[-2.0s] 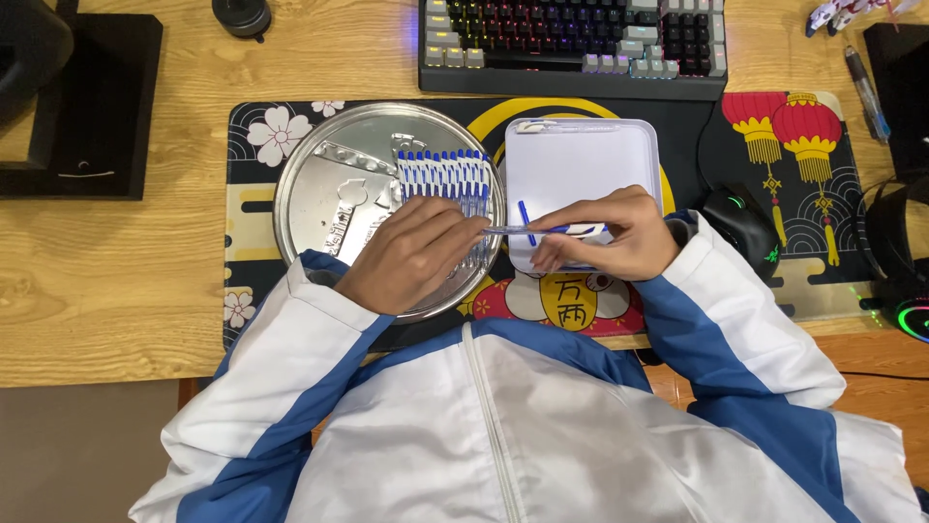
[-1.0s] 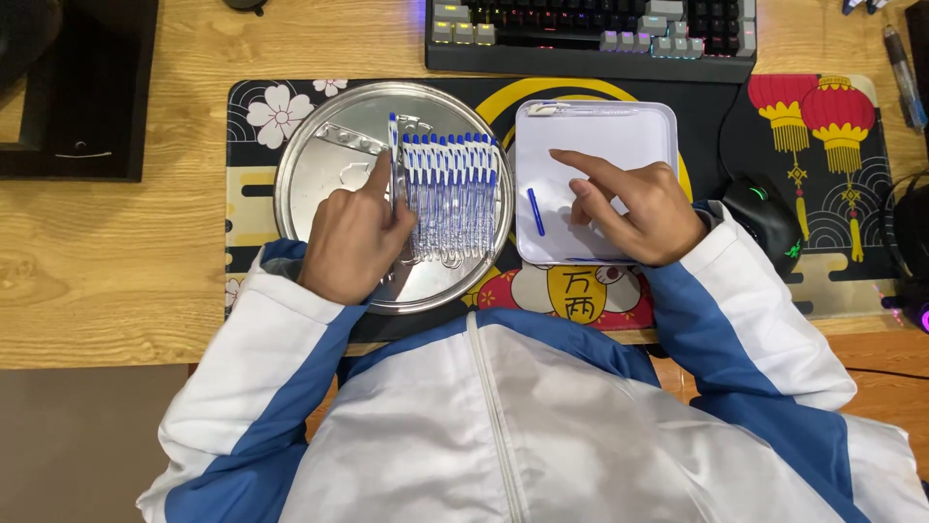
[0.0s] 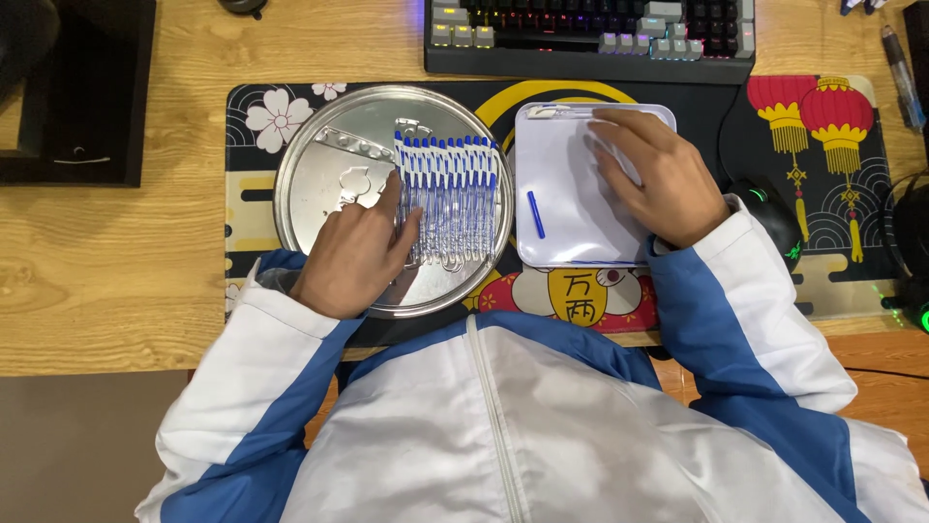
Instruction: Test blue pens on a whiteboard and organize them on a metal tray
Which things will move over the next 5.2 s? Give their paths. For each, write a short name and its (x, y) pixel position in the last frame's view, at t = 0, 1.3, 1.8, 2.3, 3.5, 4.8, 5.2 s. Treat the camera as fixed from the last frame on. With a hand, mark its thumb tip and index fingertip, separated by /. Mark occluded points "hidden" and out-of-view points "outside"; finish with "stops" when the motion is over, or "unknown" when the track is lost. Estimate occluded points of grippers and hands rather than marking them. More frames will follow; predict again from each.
clear pen barrel with white clip: (581, 112) (603, 140) (688, 95) (610, 180) (507, 231) stops
small metal spring: hidden hidden (654, 218) (654, 218) (654, 218) (580, 231) (580, 229)
left hand: (413, 211)/(392, 176) (396, 183)/(412, 178) (409, 187)/(425, 178) (429, 197)/(450, 174) (465, 240)/(470, 229) stops
right hand: (599, 152)/(590, 130) (612, 154)/(625, 141) (694, 99)/(692, 83) (597, 176)/(592, 182) (637, 178)/(626, 165) (576, 236)/(573, 225) (585, 224)/(592, 222)

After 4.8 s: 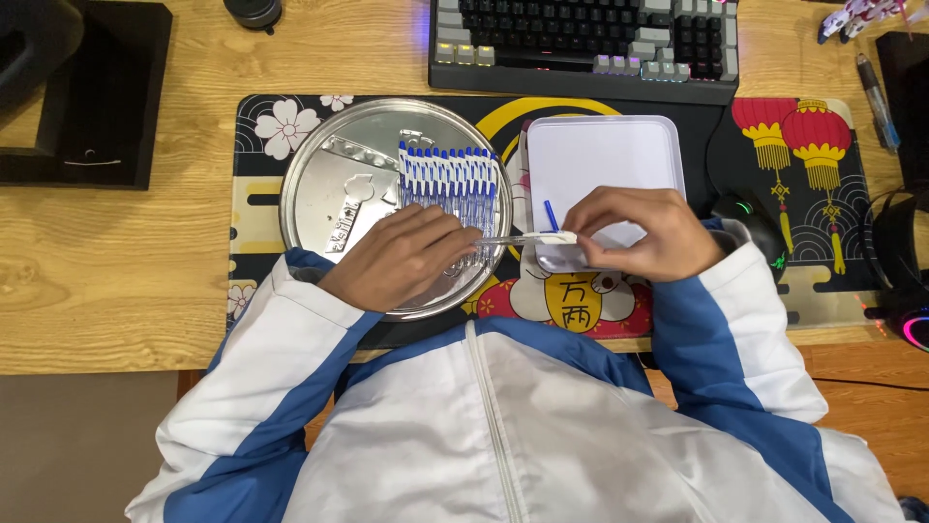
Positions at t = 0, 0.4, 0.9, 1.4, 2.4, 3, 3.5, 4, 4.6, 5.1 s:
clear pen barrel with white clip: (507, 240) (507, 236) (505, 233) (497, 221) (496, 220) (498, 221) (497, 221) (501, 231) stops
thin blue ink refill: hidden hidden hidden hidden hidden (654, 202) (718, 200) (650, 223) (618, 244) (618, 244)
right hand: (574, 243)/(571, 232) (583, 229)/(590, 227) (577, 225)/(585, 220) (566, 258)/(560, 235) (579, 262)/(581, 254) (597, 204)/(590, 208) (628, 192)/(607, 201) (590, 234)/(560, 225) (563, 230)/(553, 198) (556, 231)/(549, 215)

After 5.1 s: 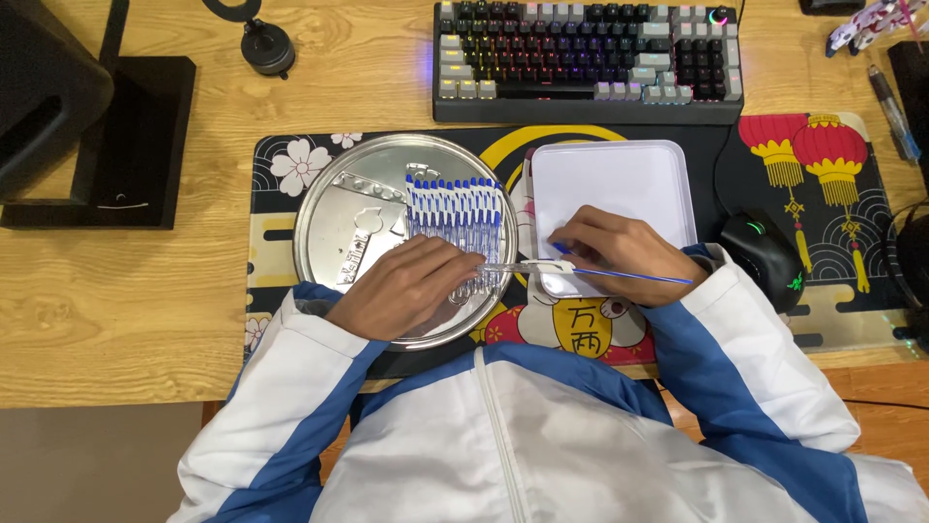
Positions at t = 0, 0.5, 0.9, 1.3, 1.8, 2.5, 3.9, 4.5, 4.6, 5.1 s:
clear pen barrel with white clip: (507, 267) (503, 266) (497, 241) (473, 234) (497, 250) (502, 258) (490, 247) (494, 266) (493, 270) (500, 276)
blue pen plunger: (562, 248) (589, 235) (660, 214) (664, 215) (627, 230) (604, 240) (582, 248) (579, 284) (577, 295) hidden
thin blue ink refill: (621, 275) (615, 274) (593, 226) (544, 239) (492, 252) hidden hidden hidden hidden hidden
left hand: (468, 279)/(488, 261) (462, 278)/(481, 262) (461, 262)/(470, 244) (456, 267)/(460, 247) (474, 272)/(475, 253) (472, 274)/(472, 261) (454, 253)/(464, 243) (465, 267)/(473, 257) stops
right hand: (562, 259)/(554, 243) (574, 241)/(565, 230) (633, 211)/(629, 211) (659, 221)/(635, 205) (606, 232)/(602, 226) (586, 245)/(582, 236) (566, 261)/(553, 252) (580, 308)/(532, 269) (597, 309)/(530, 277) (568, 299)/(529, 285)

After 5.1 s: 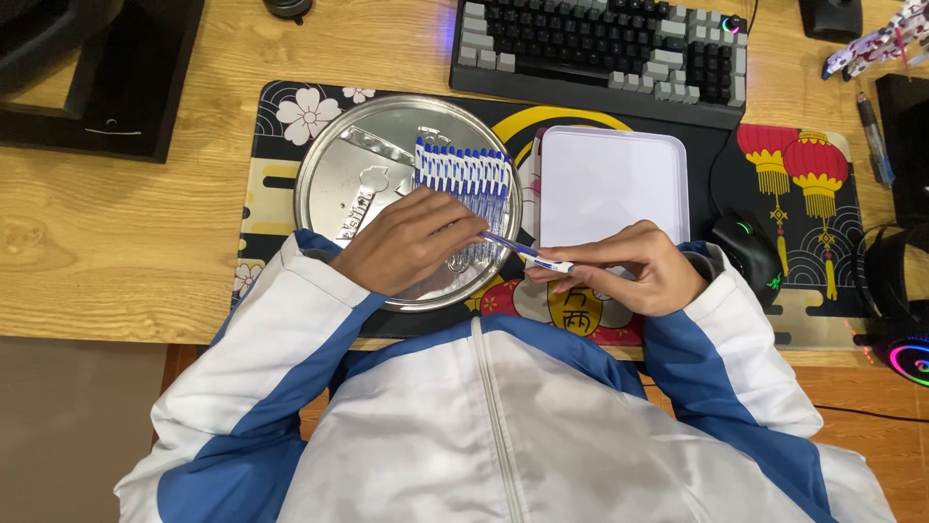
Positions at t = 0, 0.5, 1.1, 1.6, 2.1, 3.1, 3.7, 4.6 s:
clear pen barrel with white clip: (509, 244) (524, 245) (522, 236) (402, 184) (412, 190) (415, 199) (430, 193) (430, 193)
left hand: (474, 237)/(484, 231) (484, 248)/(492, 239) (487, 256)/(503, 232) (412, 197)/(393, 145) (406, 209)/(398, 154) (412, 191)/(407, 173) (401, 165)/(408, 166) (379, 163)/(343, 134)
right hand: (574, 272)/(539, 254) (545, 263)/(533, 241) (552, 252)/(538, 209) (572, 230)/(552, 184) (567, 232)/(544, 191) (567, 219)/(561, 229) (553, 235)/(539, 213) (543, 278)/(522, 213)

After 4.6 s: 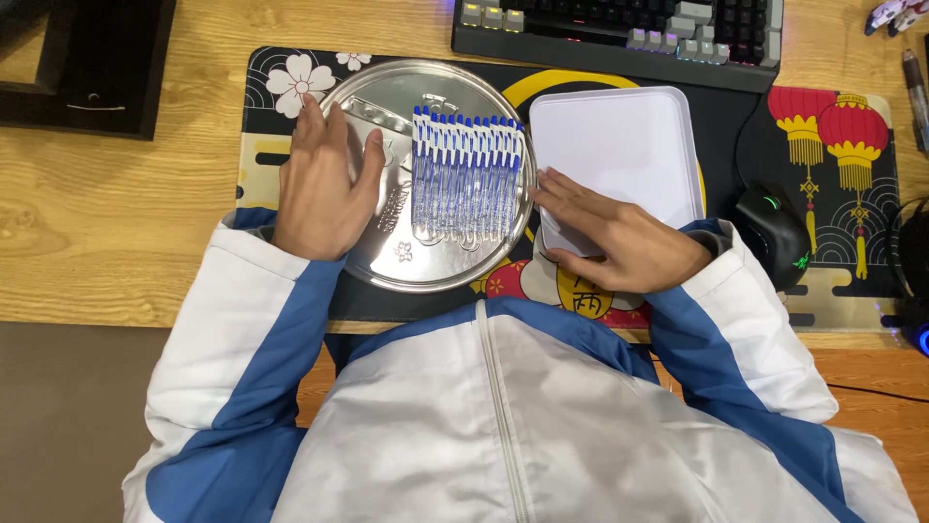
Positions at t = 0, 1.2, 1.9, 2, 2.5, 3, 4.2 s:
left hand: (375, 136)/(337, 104) (364, 169)/(353, 238) (399, 157)/(410, 134) (386, 137)/(380, 73) (377, 177)/(385, 214) (377, 171)/(398, 198) (374, 177)/(380, 222)
right hand: (552, 258)/(529, 189) (676, 191)/(672, 262) (652, 183)/(611, 178) (663, 181)/(634, 200) (680, 186)/(658, 206) (681, 167)/(729, 89) (661, 184)/(641, 229)

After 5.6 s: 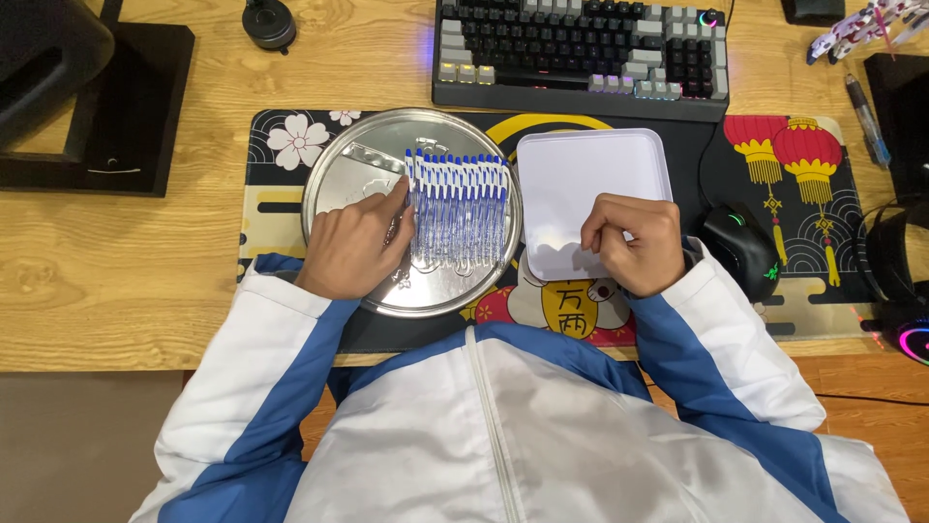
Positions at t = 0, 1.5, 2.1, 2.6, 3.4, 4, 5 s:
clear pen barrel with white clip: (412, 208) (415, 196) (451, 223) (454, 220) (456, 225) (457, 223) (490, 261)
left hand: (414, 212)/(408, 184) (422, 203)/(423, 175) (455, 234)/(464, 206) (447, 233)/(461, 204) (449, 236)/(455, 208) (451, 246)/(460, 214) (478, 271)/(489, 248)
right hand: (604, 209)/(589, 251) (508, 266)/(496, 282) (493, 272)/(473, 290) (473, 273)/(469, 289) (469, 297)/(476, 309) (475, 286)/(478, 306) (545, 215)/(574, 249)

